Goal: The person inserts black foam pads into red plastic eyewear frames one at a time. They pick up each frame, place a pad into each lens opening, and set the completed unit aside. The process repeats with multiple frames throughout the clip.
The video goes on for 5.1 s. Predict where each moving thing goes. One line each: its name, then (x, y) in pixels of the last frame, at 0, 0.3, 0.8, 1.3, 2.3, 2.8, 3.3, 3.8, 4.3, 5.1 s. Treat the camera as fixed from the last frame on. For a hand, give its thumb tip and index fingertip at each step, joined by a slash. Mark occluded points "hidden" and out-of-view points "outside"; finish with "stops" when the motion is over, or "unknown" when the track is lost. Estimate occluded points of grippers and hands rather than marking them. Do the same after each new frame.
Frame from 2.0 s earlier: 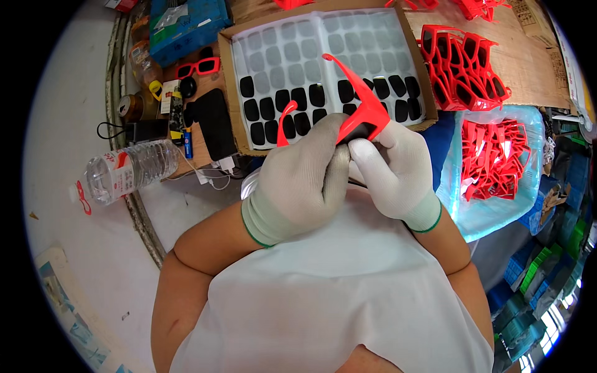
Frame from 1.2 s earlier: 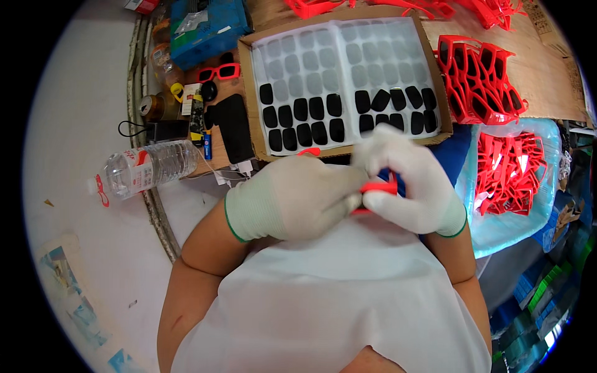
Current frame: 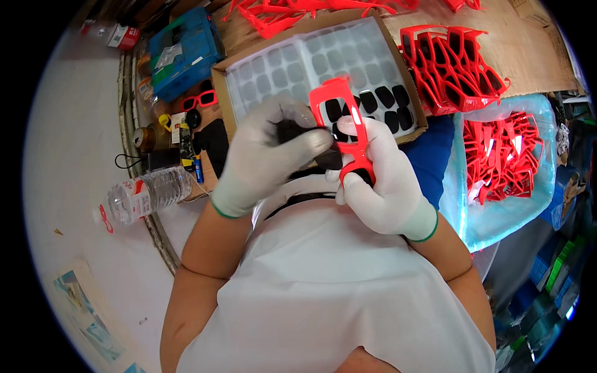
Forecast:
red plastic eyewear frame: (354, 154) (348, 167) (347, 165) (344, 153) (334, 157) (329, 156) (337, 146) (339, 163) (348, 119) (475, 61)
black lens pad: (359, 175) (357, 199) (354, 189) (349, 185) (340, 192) (335, 187) (339, 189) (343, 191) (434, 127) (489, 84)
black lens pad: (312, 145) (333, 152) (334, 152) (333, 138) (317, 144) (312, 143) (318, 136) (315, 145) (416, 81) (478, 48)
left hand: (324, 140)/(314, 128) (316, 152)/(328, 134) (321, 149)/(330, 135) (326, 135)/(331, 126) (299, 137)/(316, 129) (302, 140)/(310, 130) (321, 131)/(319, 127) (314, 143)/(318, 123) (290, 57)/(282, 43) (230, 40)/(222, 26)
right hand: (352, 178)/(345, 130) (348, 169)/(336, 167) (351, 165)/(334, 164) (348, 154)/(338, 155) (332, 159)/(327, 169) (325, 159)/(321, 165) (330, 146)/(334, 153) (340, 182)/(317, 157) (368, 138)/(351, 114) (482, 58)/(481, 59)

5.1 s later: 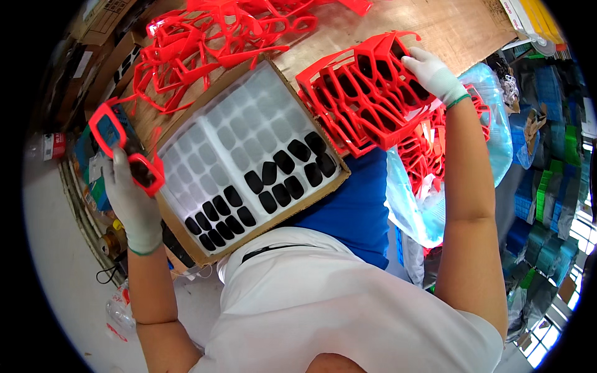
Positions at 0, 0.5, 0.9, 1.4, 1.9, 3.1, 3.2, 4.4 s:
red plastic eyewear frame: (126, 152) (233, 229) (240, 235) (237, 222) (254, 244) (244, 248) (244, 248) (244, 262)
black lens pad: (254, 182) (252, 195) (250, 207) (247, 226) (261, 235) (255, 240) (255, 240) (254, 249)
left hand: (135, 158)/(123, 140) (229, 234)/(235, 217) (236, 243)/(242, 229) (238, 231)/(245, 221) (253, 252)/(260, 238) (245, 256)/(254, 245) (245, 256)/(253, 245) (245, 264)/(257, 256)
right hand: (404, 60)/(403, 59) (259, 186)/(257, 174) (250, 185)/(248, 173) (262, 222)/(249, 216) (269, 236)/(260, 233) (263, 246)/(256, 246) (263, 246)/(257, 247) (261, 253)/(249, 252)

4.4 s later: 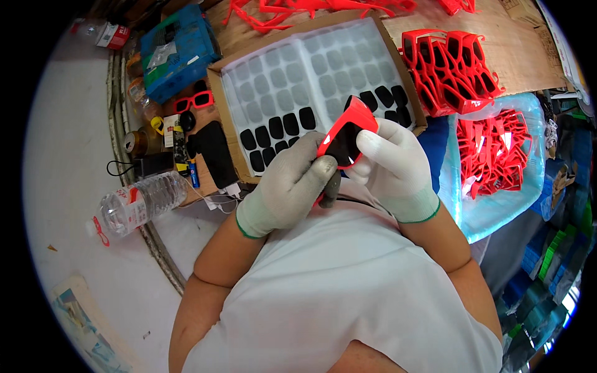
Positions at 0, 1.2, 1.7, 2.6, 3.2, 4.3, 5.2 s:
red plastic eyewear frame: (331, 154) (325, 150) (324, 143) (346, 157) (368, 135) (352, 148) (353, 137)
black lens pad: (345, 145) (340, 148) (334, 142) (356, 154) (371, 163) (359, 179) (357, 183)
black lens pad: (307, 118) (307, 118) (307, 118) (307, 118) (306, 113) (347, 144) (346, 133)
left hand: (330, 157)/(339, 160) (329, 159)/(321, 157) (331, 150)/(323, 143) (330, 178)/(333, 157) (311, 118)/(298, 106) (338, 133)/(344, 125) (337, 130)/(339, 128)
right hand: (365, 137)/(346, 139) (345, 150)/(342, 155) (346, 143)/(339, 146) (352, 164)/(362, 141) (378, 169)/(364, 108) (356, 157)/(341, 159) (358, 146)/(346, 143)

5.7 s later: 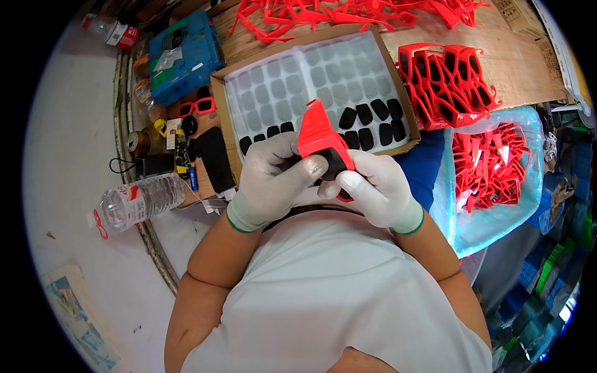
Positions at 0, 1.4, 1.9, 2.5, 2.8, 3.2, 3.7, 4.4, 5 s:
red plastic eyewear frame: (336, 168) (261, 130) (319, 154) (498, 53) (469, 76) stops
red plastic eyewear frame: hidden hidden hidden hidden (249, 28) (216, 19) (280, 145) (297, 157) (306, 175)
black lens pad: (344, 194) hidden hidden hidden (477, 100) hidden hidden hidden hidden
black lens pad: (330, 163) (295, 140) (334, 148) (496, 53) (474, 68) hidden hidden hidden hidden
black lens pad: hidden (339, 144) (339, 144) (339, 144) (339, 144) (339, 144) (338, 147) (309, 152) (320, 168)
left hand: (318, 161)/(331, 153) (253, 127)/(261, 118) (315, 161)/(313, 137) (261, 24)/(244, 23) (247, 37)/(242, 33) (220, 26)/(217, 28) (279, 143)/(280, 137) (300, 164)/(306, 156) (305, 184)/(316, 173)
right hand: (344, 177)/(325, 170) (296, 163)/(307, 170) (338, 166)/(326, 164) (491, 69)/(491, 71) (485, 75)/(482, 76) (450, 83)/(451, 68) (344, 152)/(346, 137) (325, 156)/(321, 141) (331, 160)/(319, 161)

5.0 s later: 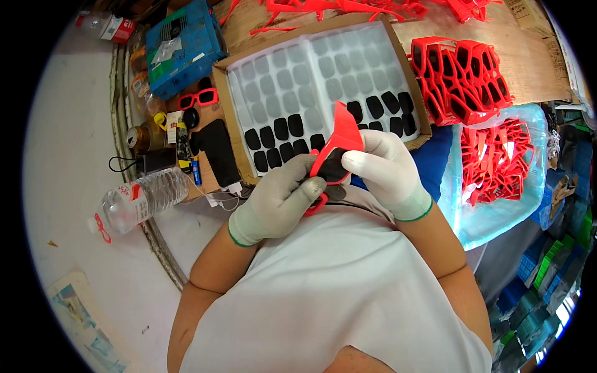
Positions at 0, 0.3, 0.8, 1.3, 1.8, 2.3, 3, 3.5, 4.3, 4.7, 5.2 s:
red plastic eyewear frame: (319, 173) (321, 174) (295, 184) (285, 179) (299, 185) (301, 178) (296, 174) (297, 177) (291, 184) (287, 178) (315, 170)
black lens pad: (334, 166) (338, 167) (313, 182) (302, 174) (316, 186) (318, 174) (310, 168) (313, 168) (310, 166) (302, 166) (333, 165)
left hand: (318, 183)/(328, 170) (323, 183)/(335, 176) (299, 193)/(308, 186) (291, 189)/(301, 183) (300, 199)/(312, 196) (305, 189)/(317, 185) (299, 181)/(308, 180) (297, 183)/(309, 179) (308, 183)/(300, 180) (300, 182)/(294, 173) (320, 180)/(322, 164)
right hand: (347, 159)/(333, 159) (350, 159)/(334, 158) (327, 180)/(311, 180) (314, 172)/(300, 165) (333, 185)/(307, 172) (336, 176)/(315, 167) (321, 163)/(311, 162) (328, 160)/(313, 159) (321, 170)/(322, 171) (309, 175)/(322, 159) (336, 171)/(325, 168)

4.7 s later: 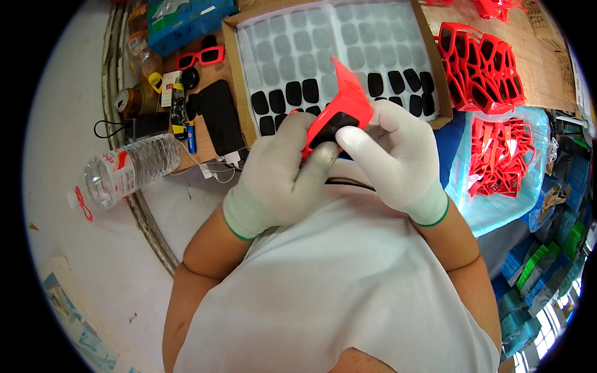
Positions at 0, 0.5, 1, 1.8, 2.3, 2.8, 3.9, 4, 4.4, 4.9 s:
red plastic eyewear frame: (312, 142) (348, 136) (372, 142) (412, 67) (440, 83) (374, 132) (364, 128) (361, 130) (351, 125) (352, 122)
black lens pad: (332, 130) (367, 132) (398, 153) (410, 100) (424, 114) (381, 161) (372, 156) (368, 159) (358, 156) hidden
black lens pad: (334, 112) (334, 112) (334, 112) (334, 112) (336, 118) (360, 108) (356, 109) (352, 112) (342, 110) (342, 110)
left hand: (328, 148)/(319, 137) (353, 147)/(355, 129) (357, 125)/(355, 103) (329, 119)/(319, 101) (340, 119)/(331, 105) (348, 98)/(356, 86) (346, 110)/(349, 98) (342, 111)/(346, 99) (334, 106)/(335, 101) (336, 104)/(328, 105)
right hand: (342, 140)/(355, 124) (372, 139)/(358, 135) (418, 148)/(413, 134) (421, 111)/(390, 97) (418, 123)/(425, 67) (375, 126)/(358, 122) (369, 124)/(347, 123) (366, 127)/(344, 124) (358, 128)/(341, 126) (359, 125)/(350, 126)

